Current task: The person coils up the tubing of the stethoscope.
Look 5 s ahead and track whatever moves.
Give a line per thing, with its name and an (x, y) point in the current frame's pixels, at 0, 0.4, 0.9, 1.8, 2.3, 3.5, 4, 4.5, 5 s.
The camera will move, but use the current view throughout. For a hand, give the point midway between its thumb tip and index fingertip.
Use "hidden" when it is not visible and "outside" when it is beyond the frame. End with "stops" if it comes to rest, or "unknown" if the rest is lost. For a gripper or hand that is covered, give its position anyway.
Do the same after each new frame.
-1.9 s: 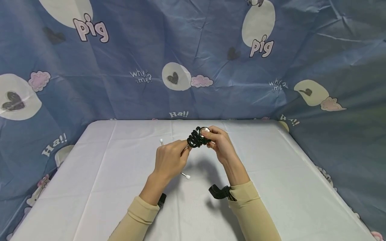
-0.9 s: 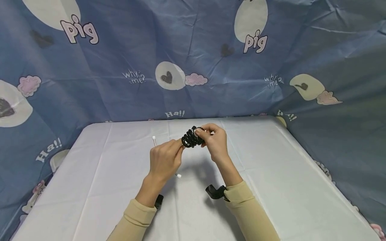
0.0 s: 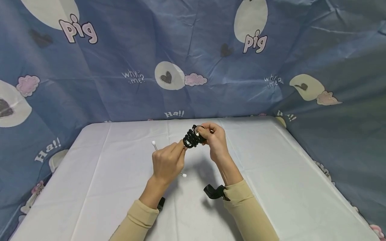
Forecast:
black stethoscope: (191, 139) (190, 138) (190, 141) (192, 145) (191, 143) (191, 144) (188, 143) (188, 144) (189, 149)
left hand: (181, 145) (180, 145) (181, 146) (181, 149) (181, 147) (181, 148) (177, 149) stops
right hand: (194, 129) (193, 128) (192, 132) (193, 136) (194, 135) (193, 137) (192, 135) (192, 137) (194, 144)

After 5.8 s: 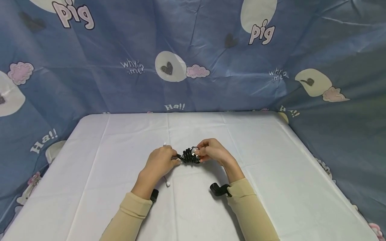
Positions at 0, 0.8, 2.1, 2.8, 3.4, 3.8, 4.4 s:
black stethoscope: (188, 157) (187, 157) (182, 140) (186, 140) (189, 143) stops
left hand: (175, 160) (175, 160) (170, 148) (173, 147) (176, 147) stops
right hand: (191, 151) (189, 150) (190, 138) (193, 134) (193, 139) stops

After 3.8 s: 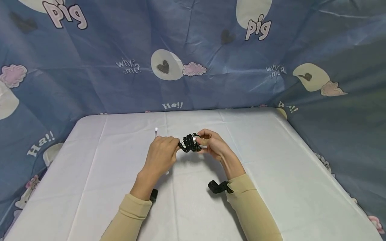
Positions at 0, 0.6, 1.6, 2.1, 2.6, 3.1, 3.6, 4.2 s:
black stethoscope: (188, 143) (187, 142) (186, 141) (188, 144) (189, 145) (187, 142) (189, 144) (185, 156)
left hand: (174, 146) (175, 144) (173, 143) (176, 146) (176, 147) (176, 143) (175, 146) (172, 158)
right hand: (192, 139) (193, 137) (188, 135) (191, 138) (192, 139) (191, 136) (192, 137) (189, 150)

